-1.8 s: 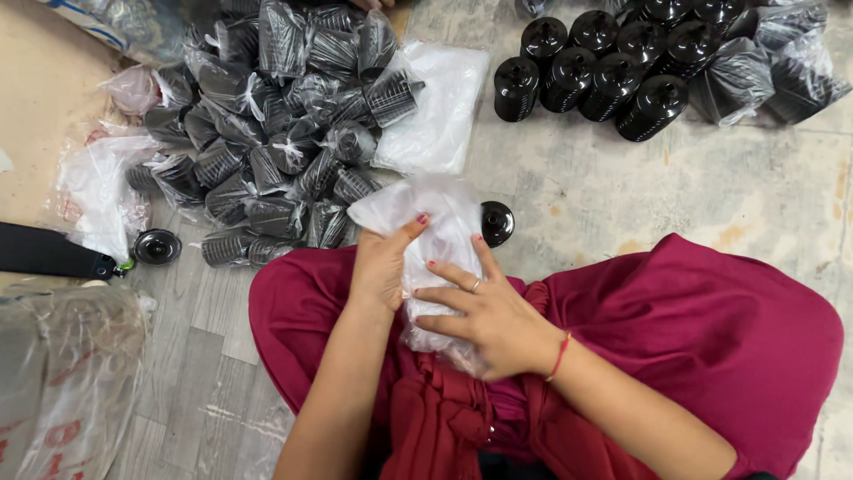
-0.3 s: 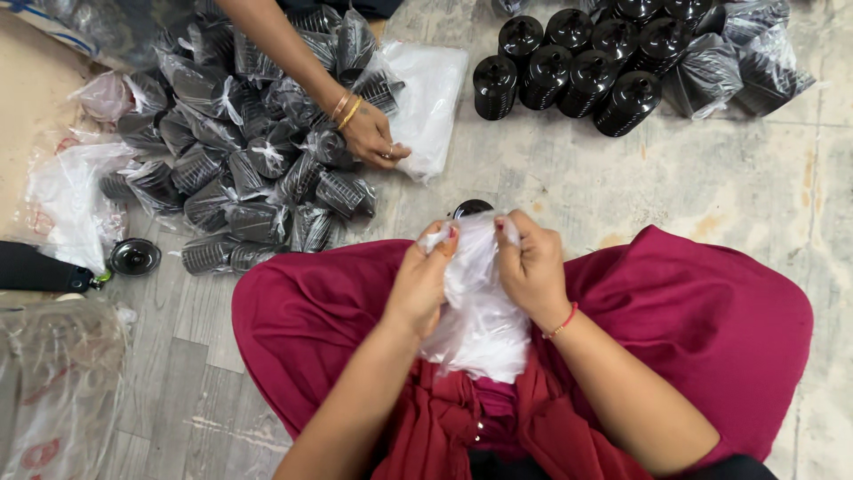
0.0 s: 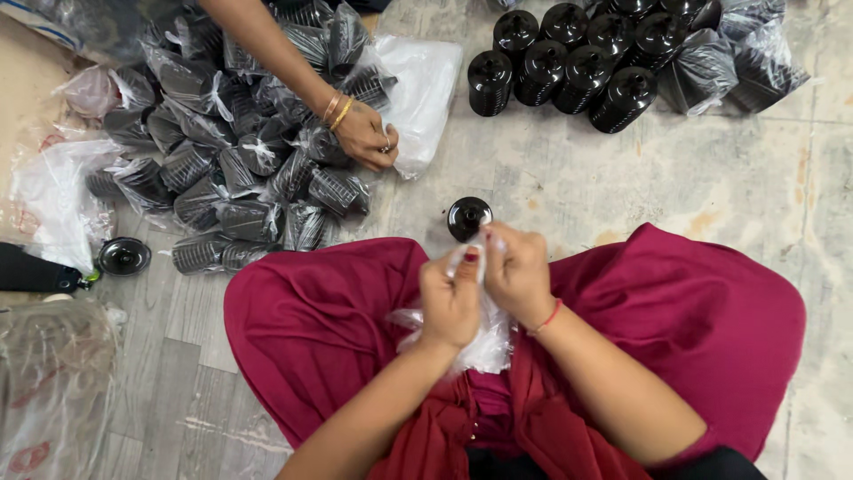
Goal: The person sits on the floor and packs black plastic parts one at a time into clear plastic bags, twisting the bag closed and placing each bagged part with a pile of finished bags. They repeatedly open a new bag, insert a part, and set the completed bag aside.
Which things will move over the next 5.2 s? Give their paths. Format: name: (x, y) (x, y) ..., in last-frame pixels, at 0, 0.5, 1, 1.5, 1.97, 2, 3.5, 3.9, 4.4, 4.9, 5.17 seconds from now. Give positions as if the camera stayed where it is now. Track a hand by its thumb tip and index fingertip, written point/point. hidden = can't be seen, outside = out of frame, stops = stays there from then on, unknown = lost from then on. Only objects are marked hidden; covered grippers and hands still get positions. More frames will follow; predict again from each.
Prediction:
bunch of clear plastic bags: (473, 327) (483, 321) (466, 308) (440, 303) (335, 335) (341, 336) (455, 302) (455, 305) (447, 315) (475, 299) (475, 287)
left hand: (460, 245)/(472, 251) (465, 235)/(477, 243) (464, 231)/(466, 227) (415, 228)/(421, 231) (278, 243)/(287, 242) (288, 242)/(296, 241) (461, 235)/(462, 216) (454, 234)/(458, 224) (447, 234)/(462, 233) (436, 227)/(451, 231) (461, 231)/(463, 237)
right hand: (477, 265)/(467, 256) (485, 242)/(483, 257) (493, 222)/(486, 231) (568, 181)/(574, 173) unknown

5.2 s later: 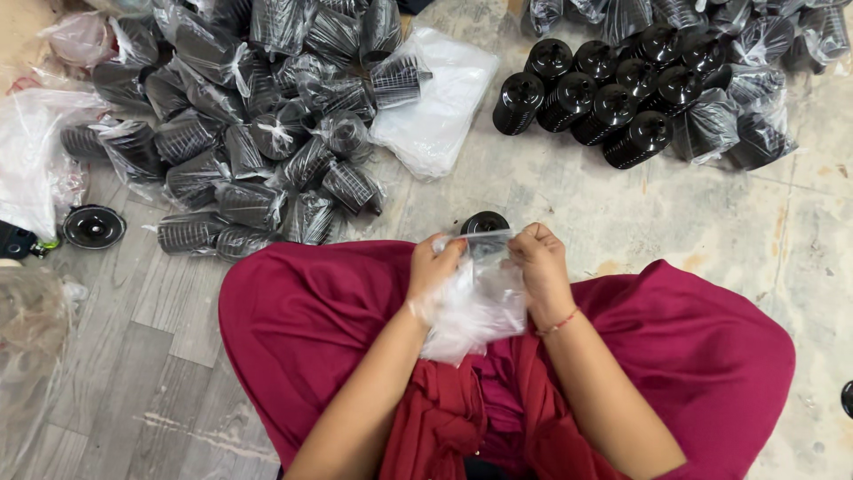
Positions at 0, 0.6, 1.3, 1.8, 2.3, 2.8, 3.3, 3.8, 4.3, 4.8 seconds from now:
bunch of clear plastic bags: (469, 300) (462, 287) (423, 289) (421, 302) (432, 311) (436, 308) (417, 275) (424, 229) (437, 221) (435, 238)
black ribbed plastic cylinder: (484, 231) (484, 231) (481, 282) (697, 216) (697, 216) (697, 216) (697, 216) (686, 169) (678, 168) (601, 185)
single clear plastic bag: hidden (484, 250) (467, 255) (500, 233) (502, 223) (478, 246) (583, 183) hidden hidden hidden
left hand: (462, 243)/(463, 249) (459, 223)/(463, 222) (457, 213)/(459, 221) (450, 225)/(451, 231) (477, 240)/(472, 214) (467, 234)/(469, 228) (406, 196)/(397, 191) (398, 150)/(391, 146) (412, 140)/(411, 140) (407, 163)/(394, 152)
right hand: (515, 236)/(523, 241) (501, 210)/(496, 211) (494, 248)/(476, 275) (494, 243)/(482, 252) (503, 224)/(506, 211) (481, 240)/(485, 233) (559, 183)/(572, 164) (622, 168)/(712, 161) (634, 176)/(726, 172) (566, 191)/(626, 162)

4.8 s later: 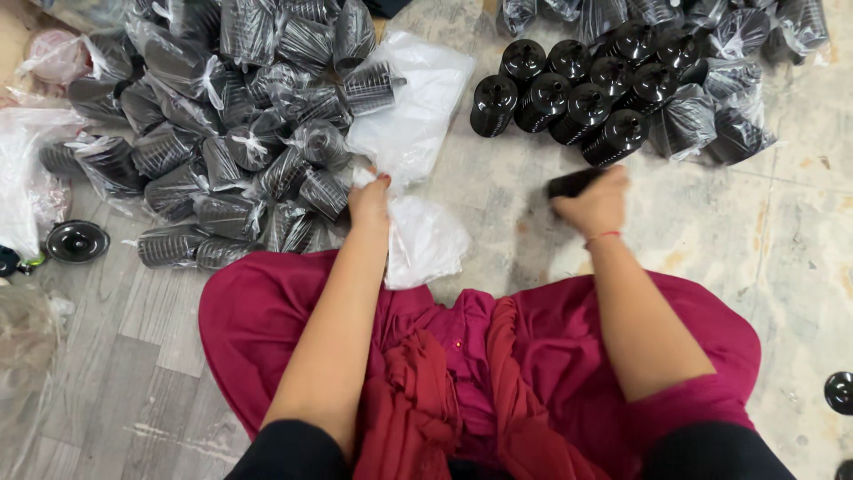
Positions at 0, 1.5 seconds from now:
bunch of clear plastic bags: (421, 240) (455, 318)
black ribbed plastic cylinder: (577, 185) (469, 217)
left hand: (390, 166)/(378, 155) (463, 241)/(459, 230)
right hand: (550, 190)/(609, 159) (481, 237)/(472, 239)

